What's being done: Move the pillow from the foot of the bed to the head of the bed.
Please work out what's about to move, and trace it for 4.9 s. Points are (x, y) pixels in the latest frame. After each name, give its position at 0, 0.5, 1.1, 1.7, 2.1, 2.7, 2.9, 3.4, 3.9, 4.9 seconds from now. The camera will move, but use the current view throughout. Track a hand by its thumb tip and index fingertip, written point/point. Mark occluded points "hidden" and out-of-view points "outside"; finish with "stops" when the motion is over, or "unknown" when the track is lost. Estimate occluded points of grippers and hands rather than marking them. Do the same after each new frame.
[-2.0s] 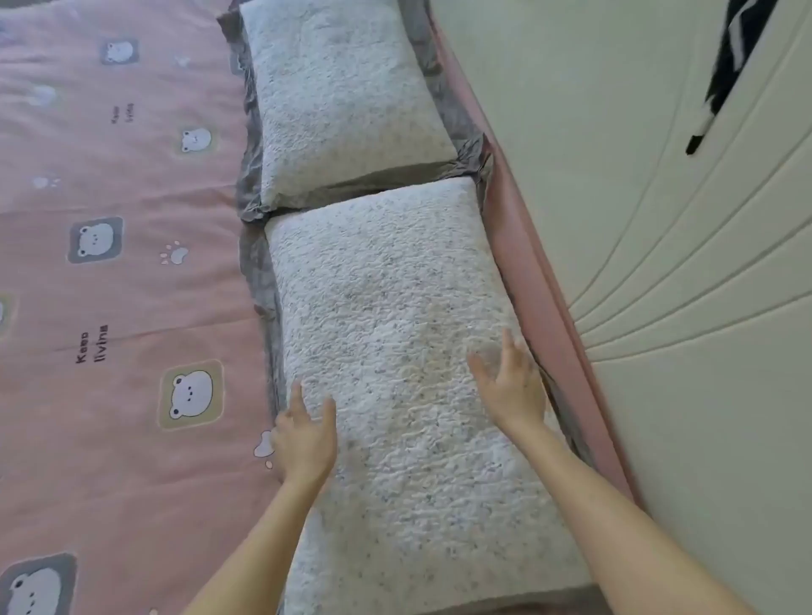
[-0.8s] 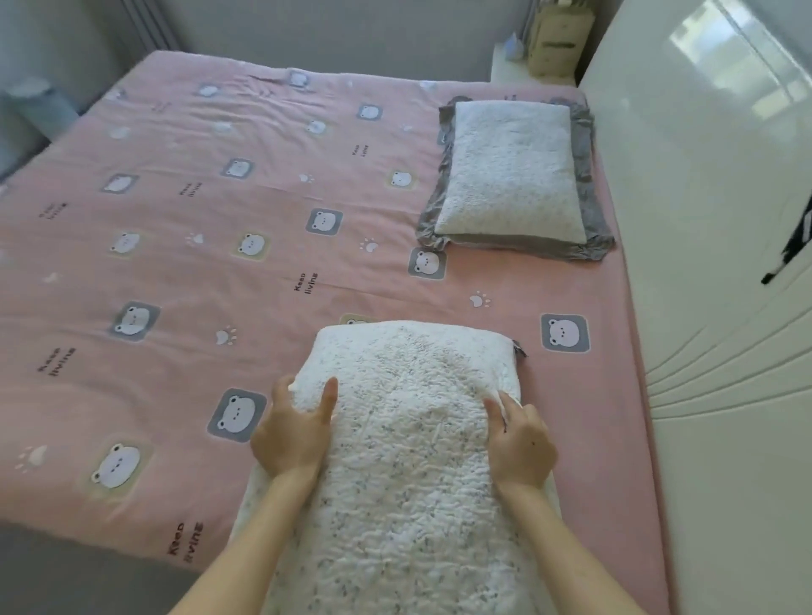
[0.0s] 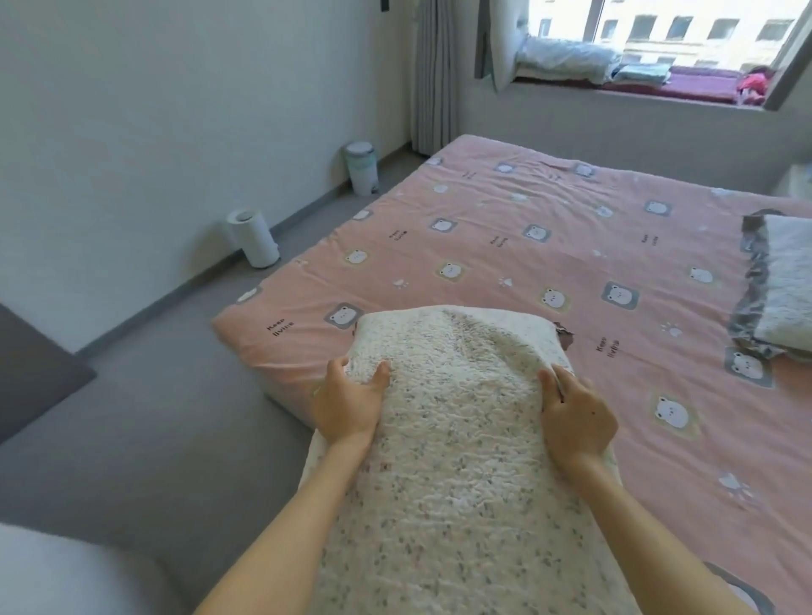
white floral pillow with grey ruffle: (459, 463) (326, 328) (334, 232) (368, 263) stops
white floral pillow with grey ruffle: (780, 281) (780, 281) (780, 281) (780, 281) (780, 281) (780, 281) (780, 281) (780, 281) (780, 281) outside
left hand: (385, 358)/(343, 357) (272, 254)/(248, 261) (312, 165)/(298, 166) (363, 206)/(361, 204) (478, 269)/(481, 261) (724, 385)/(709, 390) (800, 397)/(787, 404) outside/(801, 349) outside/(792, 337) outside/(798, 314)
right hand: (547, 369)/(551, 363) (387, 268)/(392, 274) (382, 182)/(392, 190) (414, 245)/(426, 251) (519, 354)/(533, 364) outside outside outside outside outside

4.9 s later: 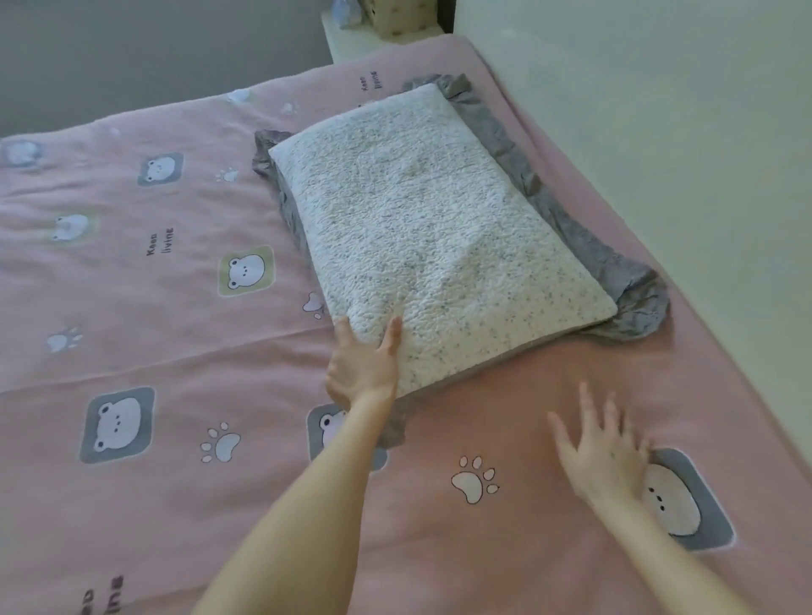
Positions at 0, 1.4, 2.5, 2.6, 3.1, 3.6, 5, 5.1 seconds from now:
white floral pillow with grey ruffle: (438, 235) (384, 571) hidden hidden hidden hidden hidden hidden
left hand: (394, 313)/(342, 314) outside unknown
right hand: (552, 407)/(583, 381) (452, 545)/(504, 479) unknown

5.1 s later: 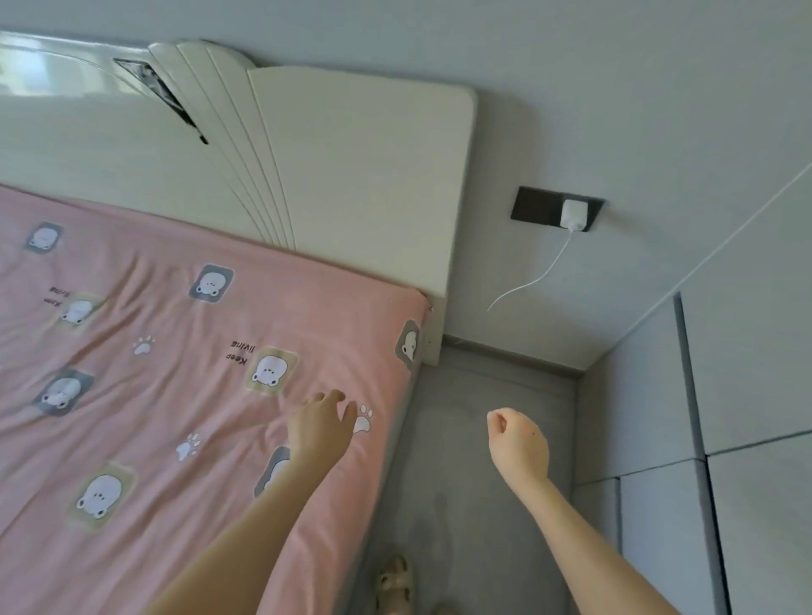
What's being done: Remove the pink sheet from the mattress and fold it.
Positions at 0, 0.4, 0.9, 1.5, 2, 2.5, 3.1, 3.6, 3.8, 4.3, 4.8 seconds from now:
pink bear-print bed sheet: (165, 406) (165, 406) (165, 406) (320, 304) (321, 261) (310, 296) (355, 273) (161, 298) (79, 358) outside outside
left hand: (350, 397)/(341, 393) (387, 321)/(376, 319) (402, 314)/(384, 298) (389, 310)/(379, 297) (399, 262)/(393, 270) (379, 252)/(374, 261) (370, 184)/(372, 189) (286, 274)/(294, 257) (224, 314)/(232, 299) (80, 584)/(75, 562) unknown
right hand: (496, 410)/(492, 421) (462, 333)/(457, 343) (427, 311)/(428, 307) (440, 298)/(436, 301) (410, 279)/(411, 282) (406, 300)/(388, 284) (478, 217)/(484, 223) (402, 233)/(388, 222) (359, 259)/(347, 249) (198, 364)/(191, 367) outside

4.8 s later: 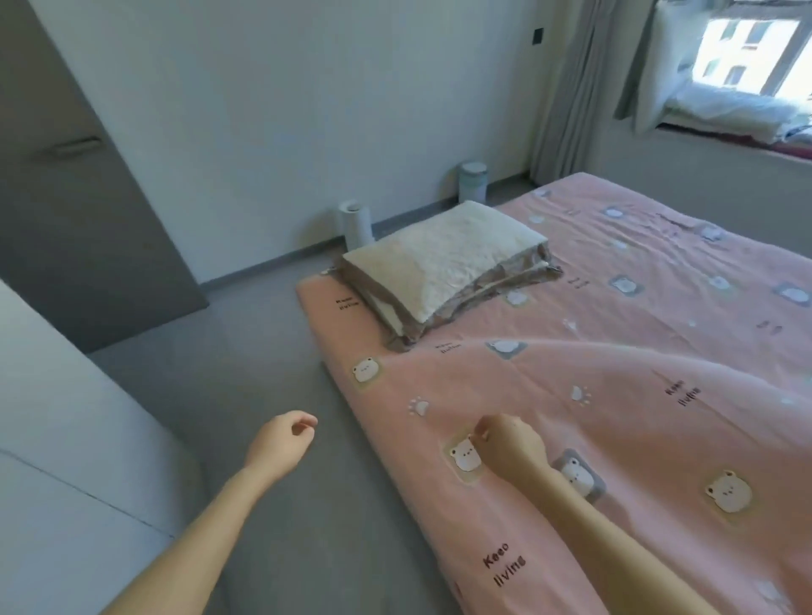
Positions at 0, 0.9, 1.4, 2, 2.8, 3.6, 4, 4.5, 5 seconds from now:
pink bear-print bed sheet: (622, 368) (622, 368) (622, 368) (300, 283) (304, 217) (258, 153) (581, 220) stops
left hand: (310, 432)/(318, 428) (233, 293)/(234, 293) (234, 290)/(238, 292) (257, 301)/(261, 302) (305, 220)/(310, 230) (251, 155)/(256, 147) (277, 169)/(281, 175) (277, 142)/(279, 149) (335, 135)/(335, 139)
right hand: (480, 432)/(478, 437) (297, 262)/(304, 270) (281, 271)/(284, 276) (297, 283)/(294, 282) (307, 199)/(305, 200) (297, 188)/(295, 187) (313, 176)/(316, 181) (316, 159)/(315, 167) (353, 150)/(349, 158)

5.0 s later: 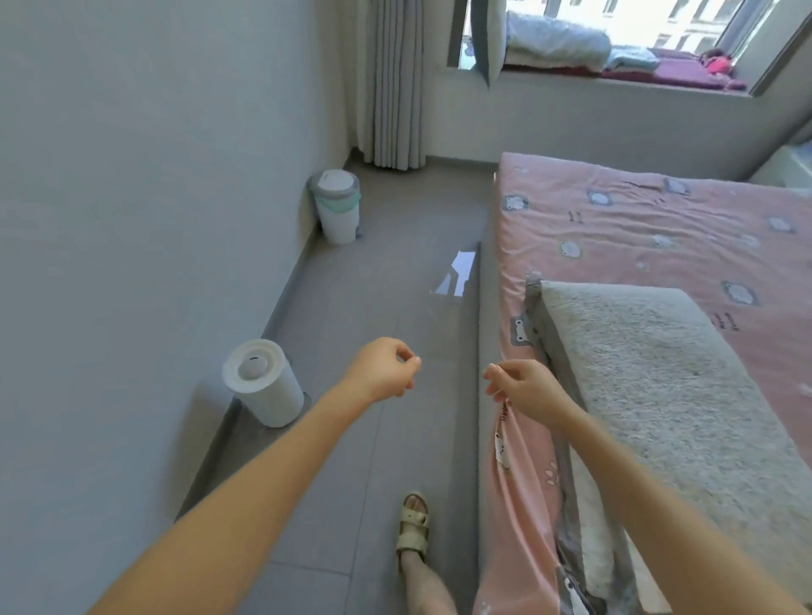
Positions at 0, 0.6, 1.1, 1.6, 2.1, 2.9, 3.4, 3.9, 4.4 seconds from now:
pink bear-print bed sheet: (685, 247) (685, 247) (685, 247) (685, 247) (555, 151) (584, 83) (593, 82) (594, 80) (575, 18)
left hand: (415, 359)/(416, 367) (458, 132)/(460, 141) (475, 89)/(476, 94) (486, 105)/(489, 105) (479, 148)/(482, 145) (523, 121)/(535, 123) (526, 110)/(522, 107) (521, 67)/(510, 63) (552, 15)/(541, 28)
right hand: (488, 367)/(485, 390) (505, 210)/(501, 222) (520, 131)/(516, 140) (506, 124)/(510, 132) (502, 161)/(499, 165) (535, 87)/(535, 86) (544, 85)/(543, 86) (507, 108)/(520, 121) (537, 47)/(534, 61)

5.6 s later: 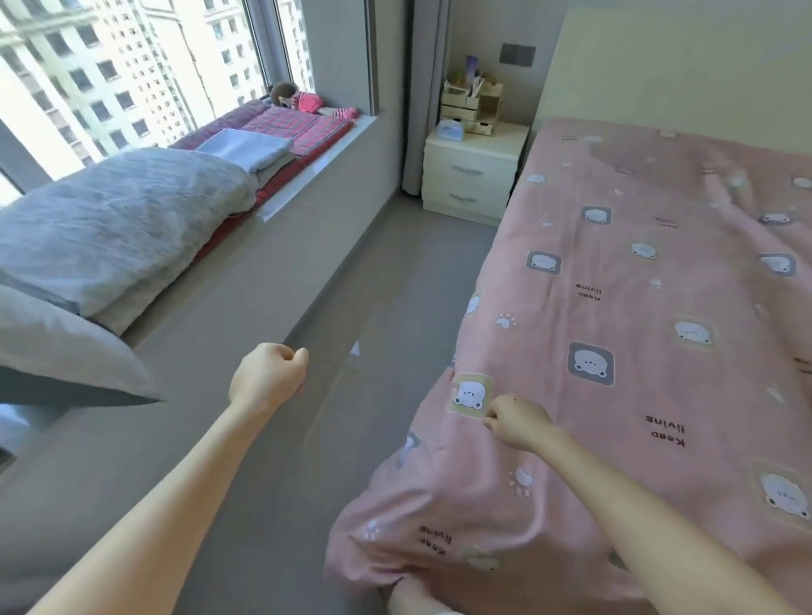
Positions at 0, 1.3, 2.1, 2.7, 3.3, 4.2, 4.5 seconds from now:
pink bear-print bed sheet: (647, 355) (647, 355) (647, 355) (647, 355) (583, 136) (582, 79) (601, 49)
left hand: (295, 351)/(299, 382) (423, 69)/(419, 76) (488, 56)/(488, 61) (525, 95)/(525, 92) (535, 137)/(536, 143) (550, 85)/(552, 85) (565, 55)/(566, 55)
right hand: (497, 416)/(504, 427) (464, 141)/(458, 145) (524, 86)/(522, 88) (543, 102)/(550, 113) (537, 145)/(546, 141) (569, 85)/(566, 93) (582, 62)/(580, 68)

